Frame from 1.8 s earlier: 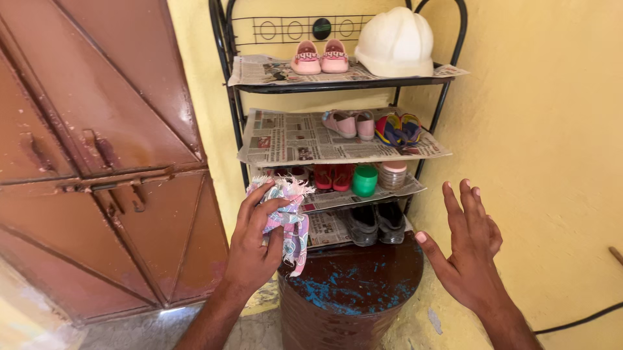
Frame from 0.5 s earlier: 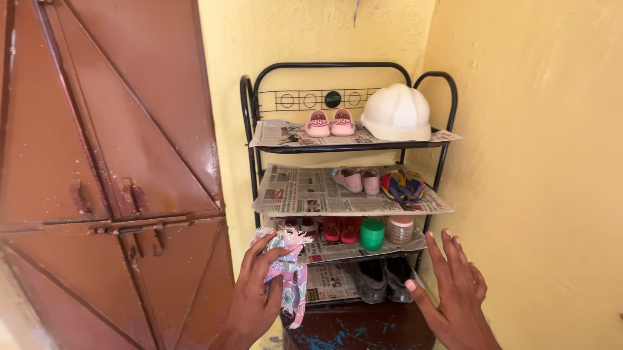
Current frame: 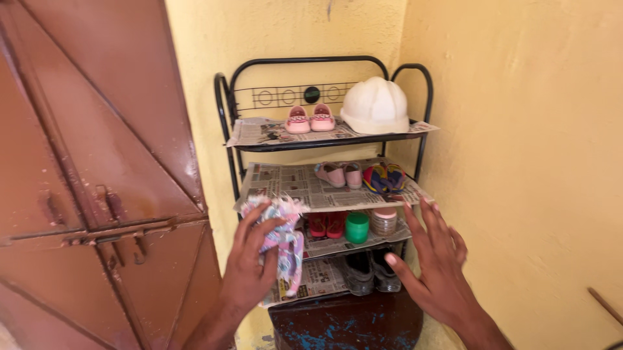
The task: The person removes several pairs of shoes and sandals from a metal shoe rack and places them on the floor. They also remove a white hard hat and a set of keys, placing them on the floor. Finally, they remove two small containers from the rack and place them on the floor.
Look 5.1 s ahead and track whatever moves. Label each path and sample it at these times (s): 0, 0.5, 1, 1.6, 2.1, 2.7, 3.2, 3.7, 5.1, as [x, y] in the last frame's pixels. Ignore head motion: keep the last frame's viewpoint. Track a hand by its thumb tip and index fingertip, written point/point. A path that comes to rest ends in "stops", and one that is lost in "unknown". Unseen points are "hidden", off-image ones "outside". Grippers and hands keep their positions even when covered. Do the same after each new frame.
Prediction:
patterned frayed cloth: [280, 231] [295, 202] [327, 206] [309, 212] [247, 226] [308, 213] [346, 215] [336, 248] [352, 309]
left hand: [272, 245]/[280, 219] [282, 221]/[292, 195] [311, 226]/[325, 201] [294, 233]/[310, 211] [236, 253]/[252, 226] [295, 237]/[314, 213] [331, 240]/[353, 217] [320, 274]/[339, 252] [339, 330]/[358, 306]
right hand: [391, 257]/[409, 206] [400, 227]/[423, 174] [429, 240]/[457, 187] [425, 243]/[447, 191] [376, 238]/[386, 185] [416, 240]/[435, 187] [449, 248]/[476, 198] [446, 265]/[462, 216] [447, 309]/[456, 261]

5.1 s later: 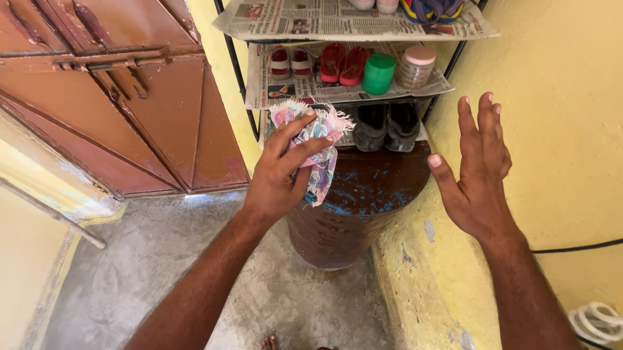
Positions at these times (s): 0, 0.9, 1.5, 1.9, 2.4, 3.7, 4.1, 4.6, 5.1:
patterned frayed cloth: [314, 141] [366, 161] [329, 148] [326, 164] [322, 145] stops
left hand: [305, 164]/[326, 141] [356, 176]/[366, 143] [320, 153]/[325, 129] [327, 173]/[327, 136] [320, 125]/[329, 101] outside outside outside outside
right hand: [432, 158]/[467, 104] [366, 177]/[370, 130] [333, 155]/[338, 120] [330, 170]/[327, 136] [331, 139]/[339, 103] outside outside outside outside

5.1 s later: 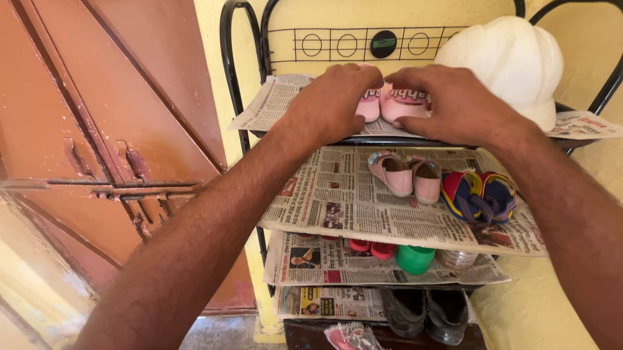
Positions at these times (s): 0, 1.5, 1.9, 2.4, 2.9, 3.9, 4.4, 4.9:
pink child's clog: [367, 103] [336, 104] [282, 157] [166, 288] outside outside outside outside
pink child's clog: [404, 103] [393, 89] [337, 121] [211, 251] outside outside outside outside
left hand: [357, 121]/[374, 83] [314, 71]/[365, 65] [244, 127]/[307, 113] [116, 273]/[188, 241] outside outside outside outside
right hand: [401, 123]/[391, 81] [391, 149]/[392, 125] [359, 193]/[350, 151] [238, 314]/[216, 288] outside outside outside outside

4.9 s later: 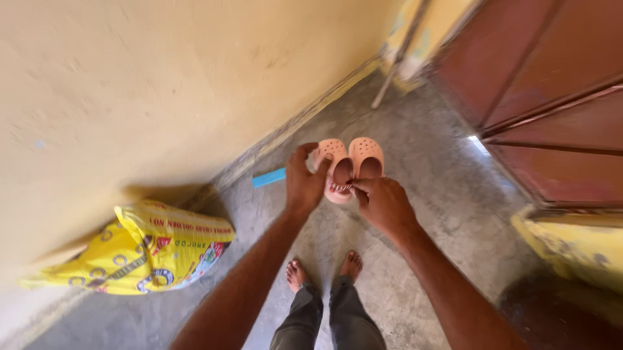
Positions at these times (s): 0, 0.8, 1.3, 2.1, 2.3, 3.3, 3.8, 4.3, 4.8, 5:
pink child's clog: [335, 169] [315, 148] [305, 147] hidden hidden hidden hidden hidden hidden hidden
pink child's clog: [367, 162] [334, 145] [320, 142] hidden hidden hidden hidden hidden hidden hidden
brown metal double door: [545, 102] [545, 102] [545, 102] [545, 102] [545, 102] [545, 102] [545, 102] outside outside outside
left hand: [328, 158]/[314, 144] [321, 164]/[312, 151] [318, 169]/[311, 154] [366, 150]/[356, 118] [404, 153]/[397, 111] outside outside outside outside outside
right hand: [355, 191]/[350, 185] [326, 161]/[324, 159] [321, 170]/[319, 157] [378, 158]/[385, 131] [404, 162]/[415, 131] outside outside outside outside outside

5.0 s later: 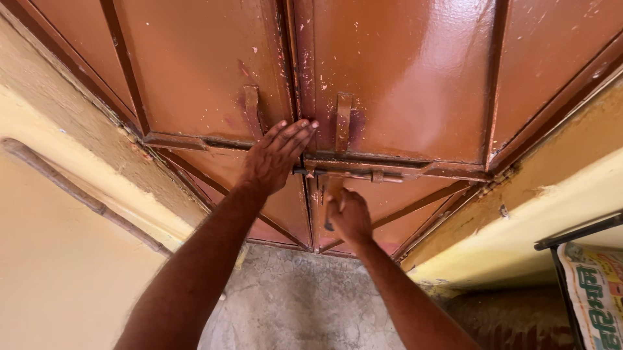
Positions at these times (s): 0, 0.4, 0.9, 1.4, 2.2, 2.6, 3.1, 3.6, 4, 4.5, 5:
brown metal double door: [300, 131] [297, 123] [434, 121] stops
sliding door bolt: [337, 175] [335, 152] stops
left hand: [287, 158]/[312, 127] [310, 170]/[314, 129] [511, 229]/[549, 153] unknown
right hand: [331, 200]/[334, 192] [340, 200]/[363, 176] [580, 248]/outside unknown

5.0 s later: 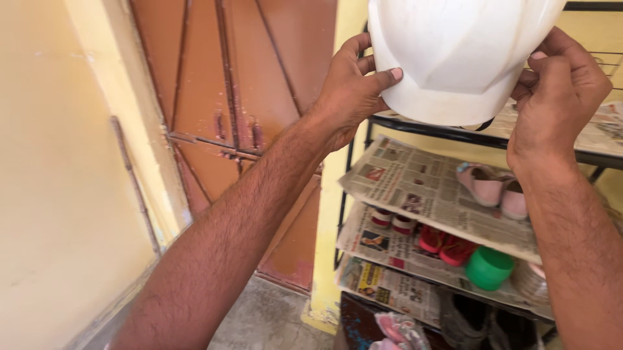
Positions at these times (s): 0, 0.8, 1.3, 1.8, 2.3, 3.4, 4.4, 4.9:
white hard hat: [456, 53] [115, 116] [66, 177] outside outside outside outside outside
left hand: [397, 71]/[372, 37] [70, 150]/[94, 141] outside/[19, 205] outside outside outside outside outside
right hand: [542, 57]/[530, 24] [176, 139]/[176, 114] [124, 184]/[122, 171] [31, 218]/[19, 229] [30, 242]/[15, 246] outside outside outside

